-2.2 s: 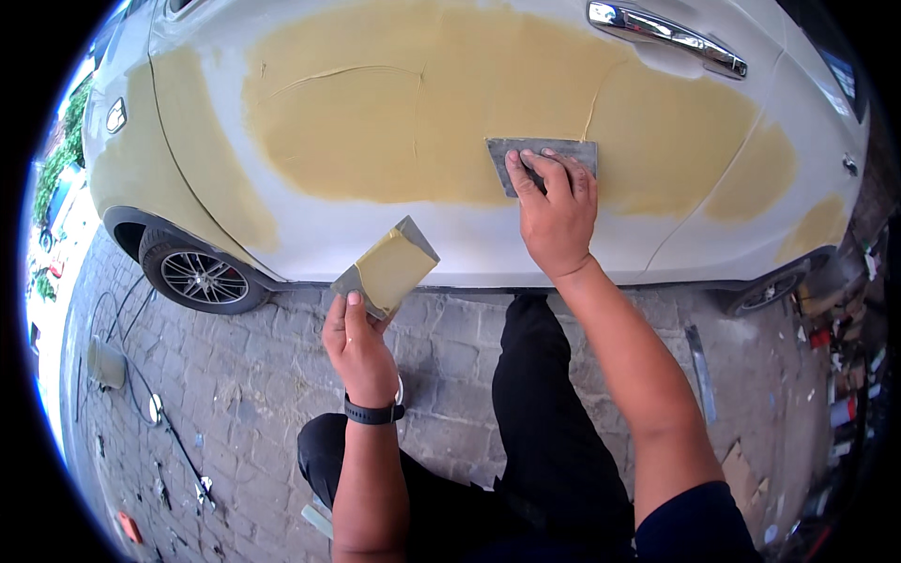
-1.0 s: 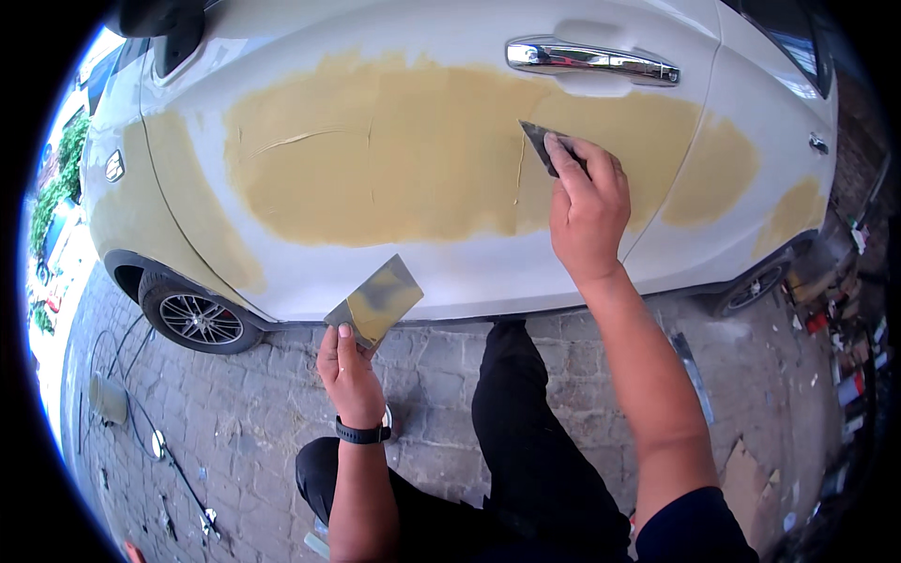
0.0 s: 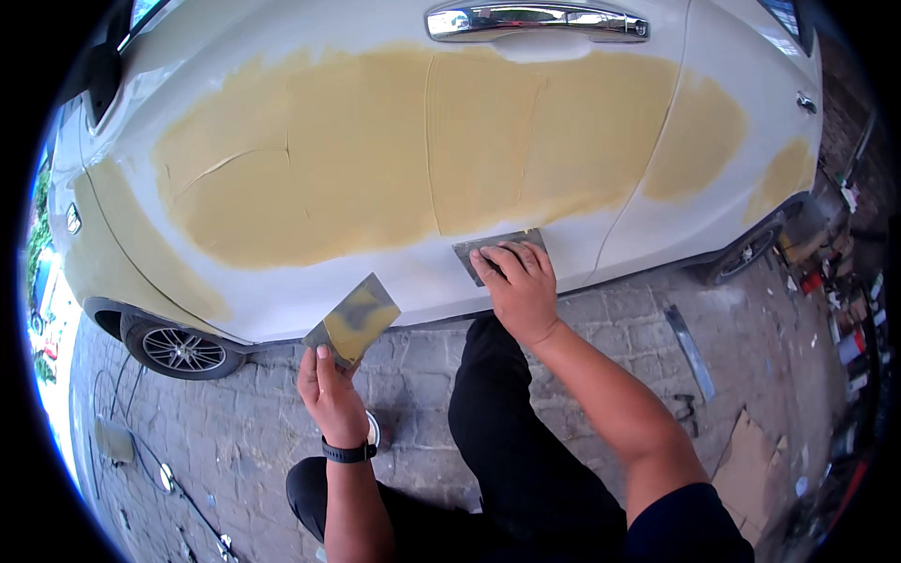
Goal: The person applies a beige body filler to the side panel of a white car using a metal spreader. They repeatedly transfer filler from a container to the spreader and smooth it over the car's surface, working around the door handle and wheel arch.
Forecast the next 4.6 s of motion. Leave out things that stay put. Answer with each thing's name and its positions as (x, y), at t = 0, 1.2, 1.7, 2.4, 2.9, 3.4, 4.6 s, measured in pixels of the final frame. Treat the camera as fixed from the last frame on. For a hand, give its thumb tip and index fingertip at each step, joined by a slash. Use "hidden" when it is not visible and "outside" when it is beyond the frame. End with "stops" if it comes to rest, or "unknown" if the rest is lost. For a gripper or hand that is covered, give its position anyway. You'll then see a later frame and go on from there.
metal filler spreader: (500, 253) (503, 247) (569, 90) (553, 184) (528, 272) (491, 326) (644, 89)
metal filler holding blade: (353, 321) (359, 323) (367, 320) (368, 322) (402, 341) (440, 351) (398, 317)
left hand: (317, 350)/(330, 334) (323, 351)/(331, 338) (333, 349)/(342, 337) (330, 349)/(341, 335) (352, 352)/(366, 349) (394, 346)/(411, 347) (367, 340)/(385, 350)
right hand: (492, 267)/(479, 248) (491, 264)/(480, 251) (572, 110)/(546, 90) (535, 202)/(525, 188) (538, 287)/(527, 264) (511, 339)/(486, 321) (647, 109)/(634, 85)

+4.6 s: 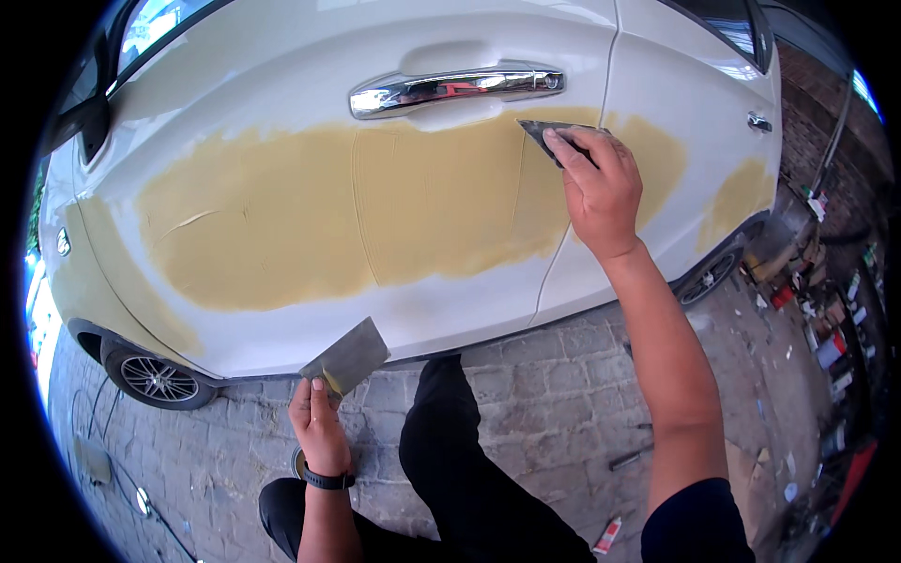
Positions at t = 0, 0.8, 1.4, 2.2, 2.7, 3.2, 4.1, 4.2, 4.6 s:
metal filler spreader: (560, 139) (520, 239) (567, 128) (526, 281) (558, 129) (543, 177) (546, 178) (549, 142) (543, 147)
left hand: (318, 379)/(334, 389) (313, 376)/(327, 369) stops
right hand: (565, 158)/(549, 137) (507, 254)/(497, 241) (566, 145)/(547, 127) (519, 290)/(509, 278) (556, 145)/(537, 123) (541, 196)/(519, 177) (546, 199)/(528, 177) (552, 163)/(529, 141) (545, 165)/(524, 146)

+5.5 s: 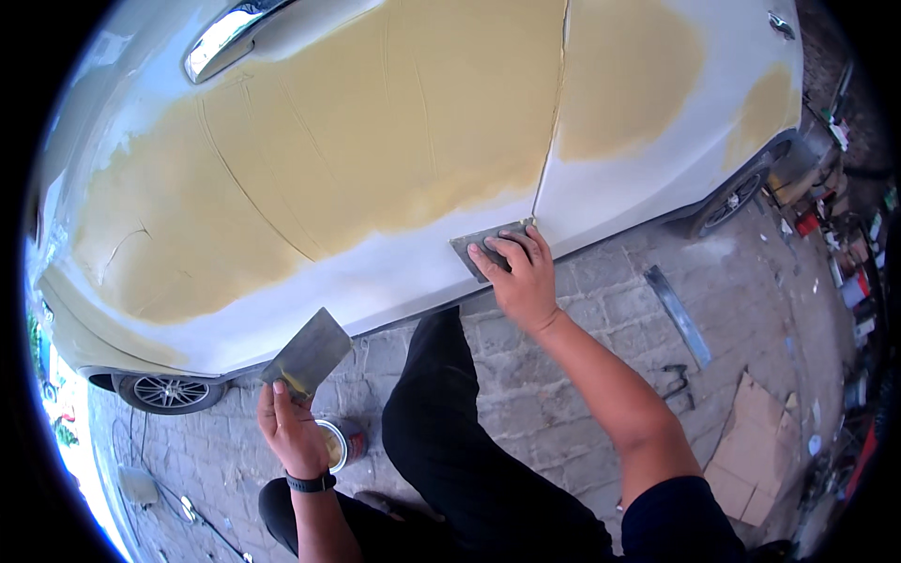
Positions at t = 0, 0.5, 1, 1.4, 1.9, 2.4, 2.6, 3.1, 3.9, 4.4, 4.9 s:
metal filler spreader: (494, 248) (418, 361) (461, 58) (462, 31) (475, 231) (402, 373) (378, 178) (346, 73) (380, 292) (272, 106) (306, 156)
metal filler holding blade: (307, 355) (382, 386) (292, 384) (309, 376) (323, 370) (335, 377) (280, 370) (286, 372) (310, 371) (262, 368) (258, 372)
left hand: (274, 387)/(281, 371) (321, 386)/(337, 369) (250, 398)/(255, 375) (265, 389)/(269, 367) (279, 384)/(286, 357) (279, 385)/(290, 364) (245, 390)/(249, 367) (246, 389)/(256, 368) (274, 378)/(285, 364) (227, 388)/(234, 363) (228, 387)/(234, 371)
right hand: (498, 264)/(475, 248) (444, 382)/(410, 355) (481, 92)/(423, 65) (469, 63)/(425, 42) (471, 252)/(448, 235) (404, 367)/(372, 348) (407, 208)/(352, 179) (355, 105)/(310, 86) (402, 305)/(376, 285) (302, 139)/(249, 114) (313, 184)/(277, 167)

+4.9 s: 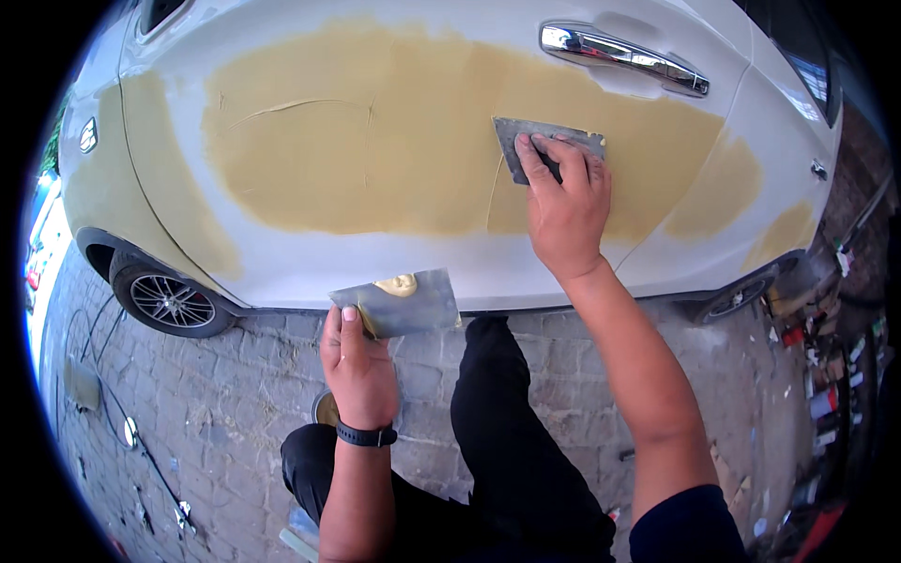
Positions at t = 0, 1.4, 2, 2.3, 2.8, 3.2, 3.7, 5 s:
metal filler spreader: (548, 151) (507, 62) (474, 219) (441, 269) (555, 126) (542, 159) (486, 291) (405, 209)
metal filler holding blade: (396, 304) (351, 303) (354, 305) (356, 311) (363, 304) (371, 308) (411, 327) (296, 315)
left hand: (347, 310)/(361, 295) (300, 314)/(316, 291) (303, 315)/(320, 296) (316, 314)/(331, 298) (314, 314)/(330, 295) (325, 317)/(337, 297) (358, 315)/(375, 308) (257, 332)/(272, 314)
right hand: (536, 171)/(521, 144) (521, 97)/(498, 58) (459, 234)/(444, 213) (459, 281)/(442, 260) (562, 165)/(544, 130) (534, 180)/(518, 153) (488, 297)/(468, 283) (395, 227)/(378, 206)

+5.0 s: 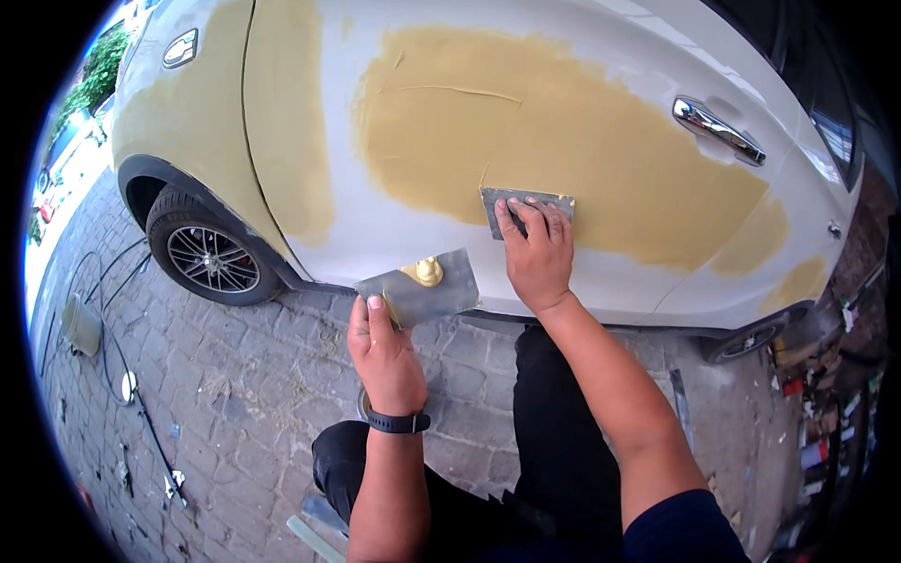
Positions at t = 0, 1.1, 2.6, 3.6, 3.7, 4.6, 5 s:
metal filler spreader: (527, 213) (567, 76) (545, 47) (447, 259) (435, 280) (453, 153) (422, 237)
metal filler holding blade: (418, 289) (394, 296) (374, 299) (390, 314) (393, 314) (352, 296) (350, 300)
left hand: (371, 299)/(388, 285) (348, 302)/(362, 285) (332, 304)/(348, 293) (346, 305)/(364, 298) (348, 302)/(366, 294) (309, 305)/(324, 293) (309, 305)/(324, 292)
right hand: (513, 227)/(503, 205) (572, 104)/(561, 72) (559, 77)/(545, 46) (453, 272)/(438, 246) (453, 283)/(425, 271) (442, 174)/(427, 148) (438, 253)/(426, 231)

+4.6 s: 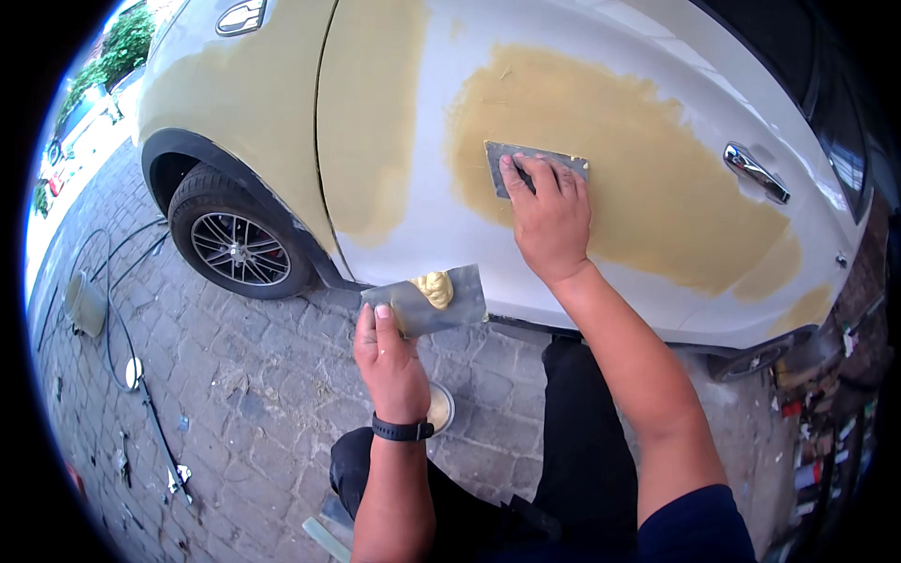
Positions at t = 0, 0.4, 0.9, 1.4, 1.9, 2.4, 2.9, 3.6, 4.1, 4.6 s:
metal filler spreader: (535, 170) (487, 247) (543, 140) (512, 130) (486, 252) (549, 279) (477, 303) (506, 127) (501, 231) (440, 286)
metal filler holding blade: (425, 301) (423, 305) (416, 298) (415, 297) (407, 306) (437, 307) (403, 281) (380, 288) (377, 289) (409, 295)
left hand: (379, 308)/(393, 296) (380, 308)/(394, 296) (369, 308)/(384, 294) (369, 308)/(386, 295) (360, 315)/(378, 302) (397, 315)/(420, 312) (369, 312)/(388, 297) (344, 314)/(367, 302) (342, 320)/(360, 307) (380, 314)/(400, 304)
right hand: (522, 189)/(510, 162) (502, 264)/(492, 241) (564, 165)/(550, 140) (500, 154)/(480, 126) (497, 267)/(484, 244) (560, 292)/(544, 271) (510, 312)/(483, 293) (496, 149)/(478, 125) (491, 257)/(477, 235) (466, 313)/(436, 288)

